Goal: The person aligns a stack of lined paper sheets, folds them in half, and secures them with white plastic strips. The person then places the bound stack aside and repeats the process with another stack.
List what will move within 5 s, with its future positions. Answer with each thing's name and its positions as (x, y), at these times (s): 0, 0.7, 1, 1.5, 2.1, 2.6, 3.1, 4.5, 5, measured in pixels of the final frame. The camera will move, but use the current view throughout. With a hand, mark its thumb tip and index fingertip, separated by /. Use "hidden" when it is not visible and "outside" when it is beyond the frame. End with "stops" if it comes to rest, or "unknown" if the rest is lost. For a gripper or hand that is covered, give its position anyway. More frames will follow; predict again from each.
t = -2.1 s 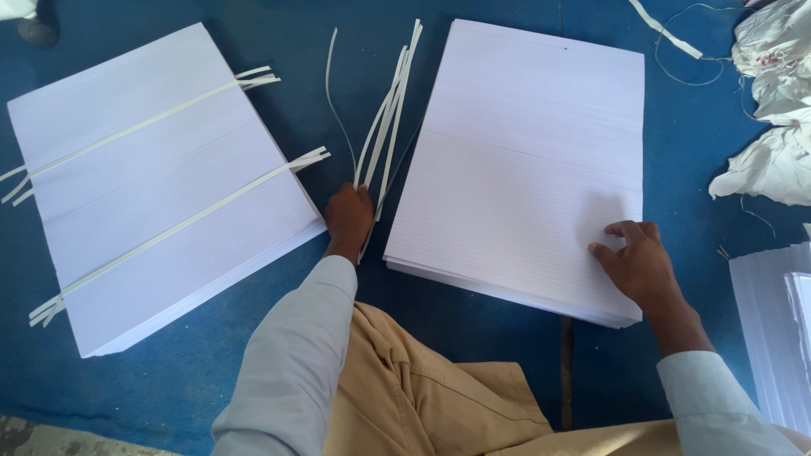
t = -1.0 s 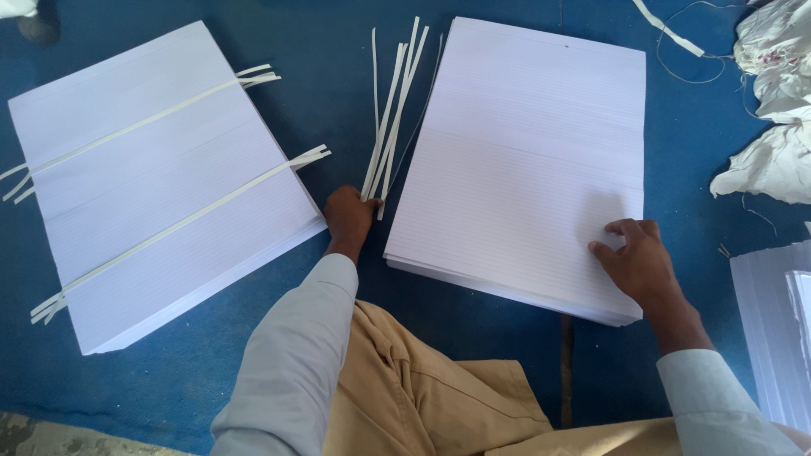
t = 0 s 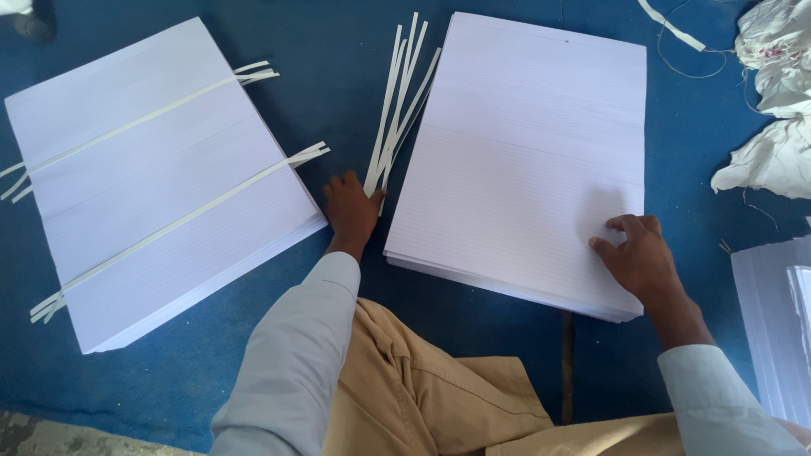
left hand: (381, 192)/(356, 181) (409, 216)/(393, 225) (400, 216)/(387, 213) (400, 214)/(391, 212) (398, 215)/(384, 200) (436, 229)/(428, 206) (513, 278)/(501, 248) (535, 277)/(538, 248) (539, 286)/(555, 255)
right hand: (594, 243)/(614, 228) (600, 245)/(616, 227) (605, 254)/(622, 234) (598, 268)/(616, 250) (597, 275)/(614, 259) (594, 277)/(608, 263) (599, 280)/(613, 260) (649, 276)/(646, 276) (630, 271)/(638, 287)

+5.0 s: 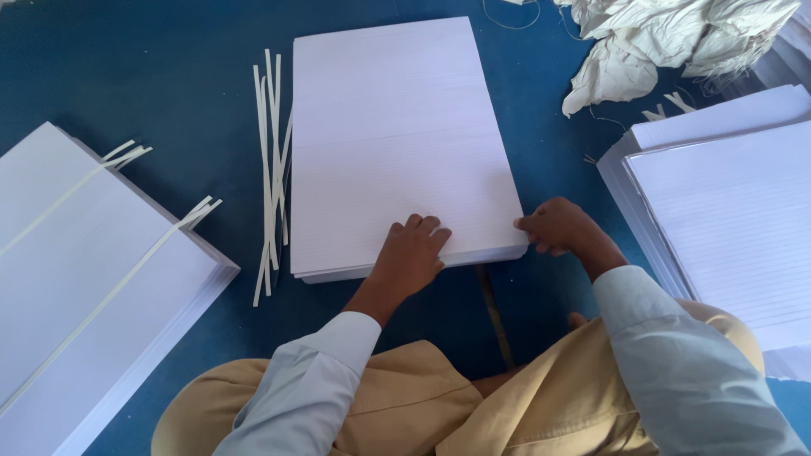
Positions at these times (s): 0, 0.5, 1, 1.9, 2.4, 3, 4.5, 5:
left hand: (440, 265)/(445, 231) (439, 260)/(443, 231) (439, 258)/(442, 229) (441, 257)/(443, 229) (457, 257)/(447, 224) (476, 216)/(466, 233) (492, 229)/(485, 212) (497, 247)/(490, 222)
right hand: (518, 222)/(532, 233) (515, 224)/(533, 241) (509, 225)/(533, 243) (508, 218)/(533, 240) (520, 169)/(510, 205) (517, 160)/(494, 197) (516, 174)/(506, 199) (504, 219)/(508, 240)

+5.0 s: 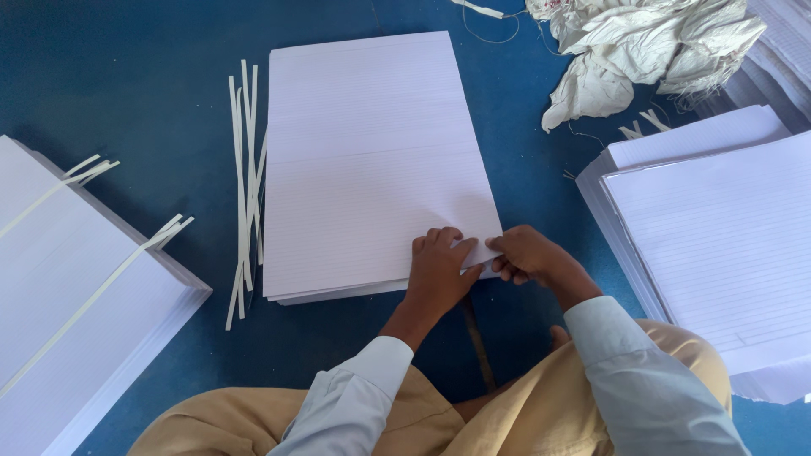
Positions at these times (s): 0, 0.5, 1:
left hand: (481, 268)/(475, 242) (473, 253)/(471, 232) (466, 225)/(464, 220)

